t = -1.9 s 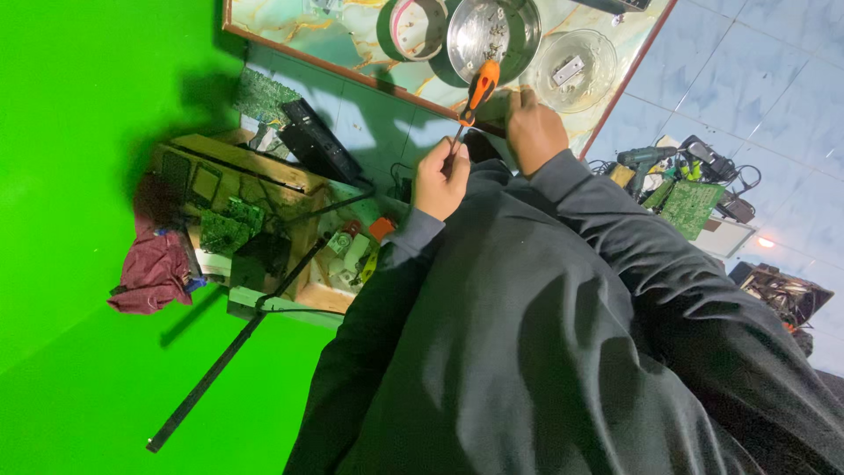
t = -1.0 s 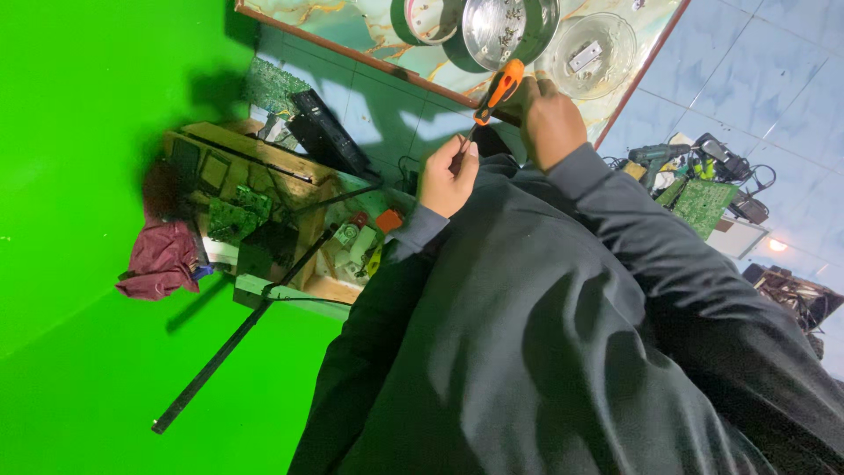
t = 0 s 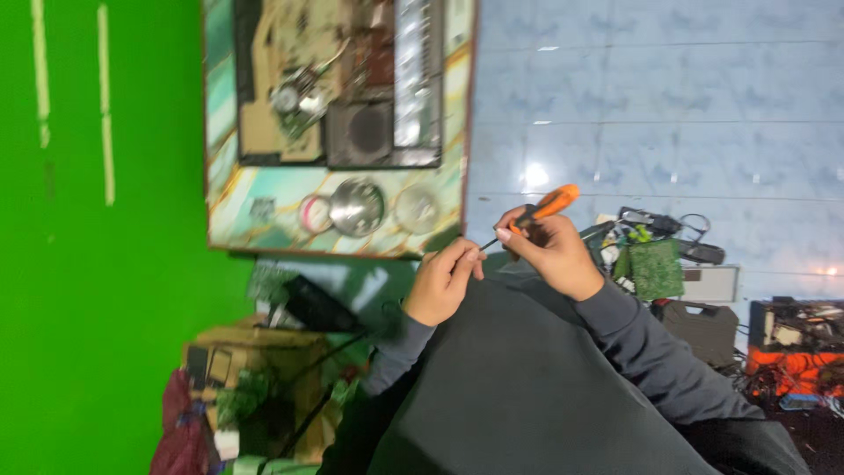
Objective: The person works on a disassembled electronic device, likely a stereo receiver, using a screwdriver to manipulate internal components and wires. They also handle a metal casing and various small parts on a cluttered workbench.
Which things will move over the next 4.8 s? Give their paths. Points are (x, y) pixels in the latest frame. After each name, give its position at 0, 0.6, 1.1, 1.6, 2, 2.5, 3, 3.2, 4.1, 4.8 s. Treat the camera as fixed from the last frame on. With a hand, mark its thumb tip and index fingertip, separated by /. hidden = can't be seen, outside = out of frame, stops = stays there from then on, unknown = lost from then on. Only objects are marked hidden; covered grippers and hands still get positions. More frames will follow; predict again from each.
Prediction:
orange and black screwdriver: (520, 223) (681, 109) outside outside outside outside outside outside outside outside
left hand: (473, 250)/(479, 256) (622, 120)/(624, 118) outside outside outside outside outside outside outside outside
right hand: (504, 235)/(502, 234) (704, 93)/(694, 86) outside outside outside outside outside outside outside outside

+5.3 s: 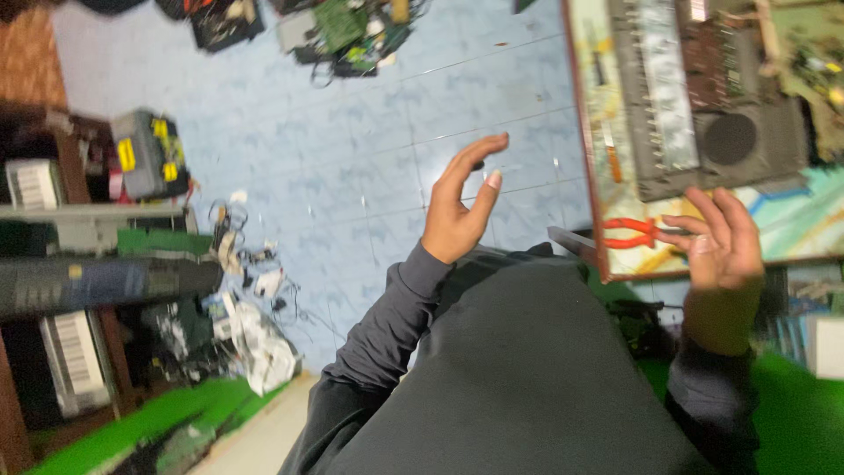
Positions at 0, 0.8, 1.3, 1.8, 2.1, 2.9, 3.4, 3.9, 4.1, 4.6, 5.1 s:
left hand: (497, 176)/(503, 140) (222, 313)/(218, 303) (217, 386)/(221, 379) (283, 391)/(298, 402) (283, 382)/(297, 376) (255, 312)/(250, 294) (194, 251)/(188, 240) (139, 174)/(146, 166) (147, 157)/(151, 150) (102, 117)/(100, 112) (52, 55)/(59, 55)
right hand: (703, 236)/(722, 194) (378, 255)/(386, 262) (331, 293)/(327, 295) (324, 325)/(318, 321) (341, 328)/(333, 325) (329, 252)/(325, 249) (242, 155)/(238, 158) (205, 93)/(207, 97) (212, 75)/(214, 78) (160, 35)/(151, 25) outside

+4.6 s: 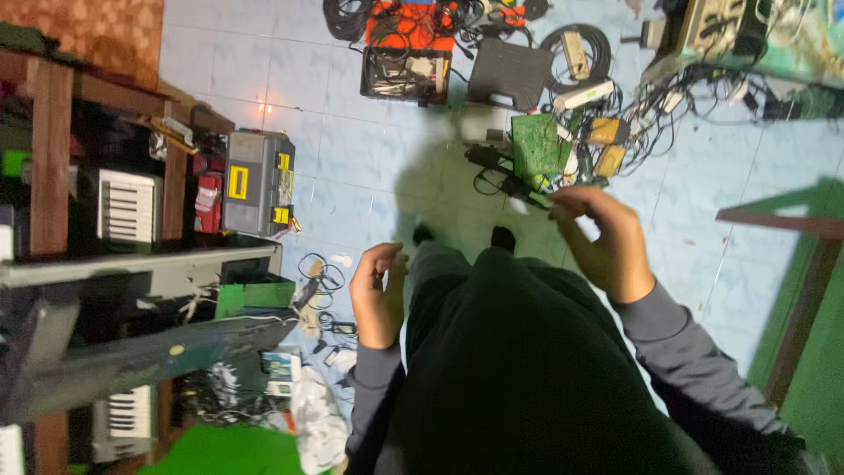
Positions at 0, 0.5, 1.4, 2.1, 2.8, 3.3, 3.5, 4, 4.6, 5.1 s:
left hand: (401, 261)/(398, 249) (351, 145)/(356, 141) (341, 59)/(342, 57) (369, 67)/(375, 65) (396, 91)/(403, 98) (455, 115)/(454, 138) (476, 108)/(470, 88) (472, 145)/(478, 148) (389, 108)/(385, 91) (376, 72)/(384, 71)
right hand: (560, 215)/(555, 198) (605, 141)/(603, 143) (633, 32)/(631, 48) (667, 40)/(662, 48) (621, 59)/(631, 68) (633, 75)/(631, 86) (633, 62)/(634, 51) (579, 98)/(572, 99) (528, 80)/(527, 82) (540, 71)/(535, 73)

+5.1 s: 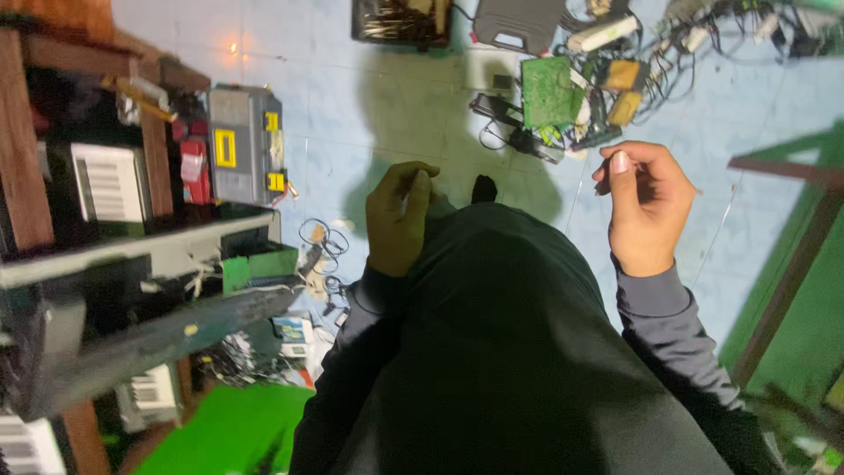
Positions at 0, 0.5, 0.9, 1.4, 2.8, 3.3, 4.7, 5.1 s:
silver metal casing with dark patch: (493, 73) (493, 73) (493, 73) (493, 73) outside outside hidden hidden
left hand: (424, 178)/(431, 173) (431, 84)/(436, 79) outside (450, 53)/(452, 51) (454, 13)/(442, 5) (445, 17)/(441, 16) outside outside
right hand: (617, 155)/(609, 154) (628, 61)/(620, 64) outside (576, 34)/(575, 23) (509, 12)/(511, 12) (518, 20)/(519, 23) outside outside

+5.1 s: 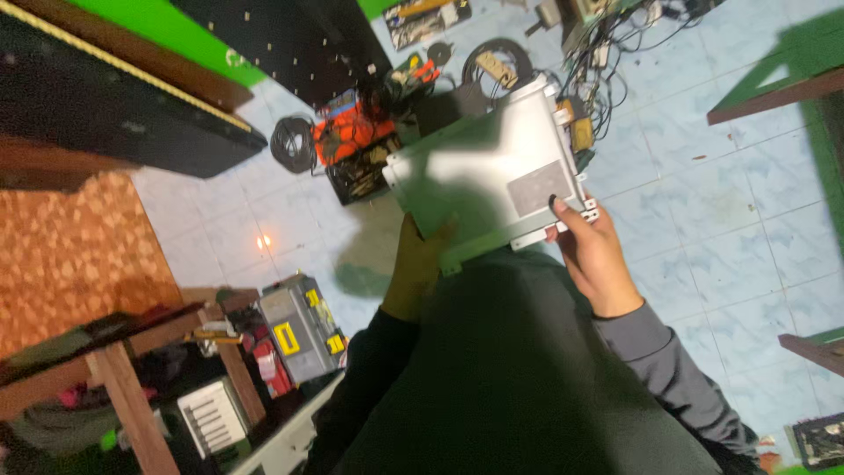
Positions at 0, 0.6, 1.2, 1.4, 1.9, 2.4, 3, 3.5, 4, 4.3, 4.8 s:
silver metal casing with dark patch: (485, 179) outside outside outside outside outside outside outside outside outside outside
left hand: (447, 213)/(443, 198) outside outside outside outside outside outside outside outside outside outside
right hand: (556, 199)/(549, 183) outside outside outside outside outside outside outside outside outside outside

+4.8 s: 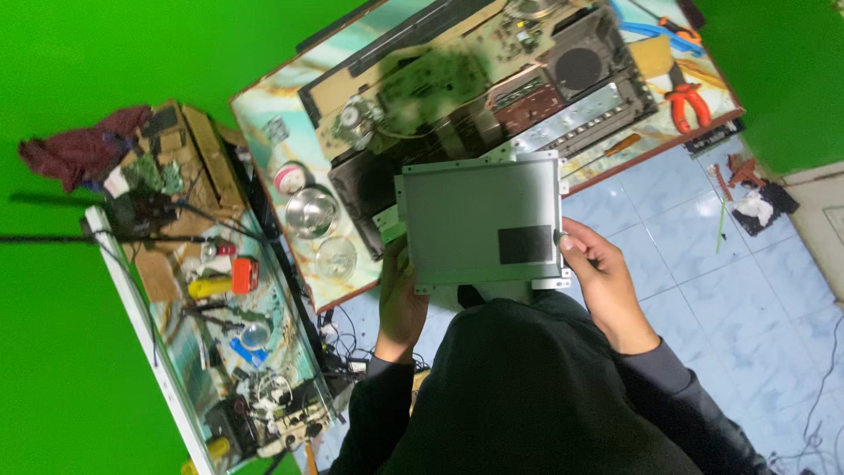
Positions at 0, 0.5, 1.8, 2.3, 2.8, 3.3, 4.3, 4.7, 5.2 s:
silver metal casing with dark patch: (481, 223) (695, 204) outside outside outside outside (674, 9) (670, 13) (663, 12)
left hand: (410, 264)/(411, 236) (614, 221)/(618, 185) outside outside outside (823, 15)/(798, 13) (656, 38)/(644, 37) (657, 32)/(644, 28) (679, 18)/(661, 2)
right hand: (563, 242)/(554, 221) (768, 274)/(763, 247) outside outside outside outside outside (703, 1)/(699, 3) outside

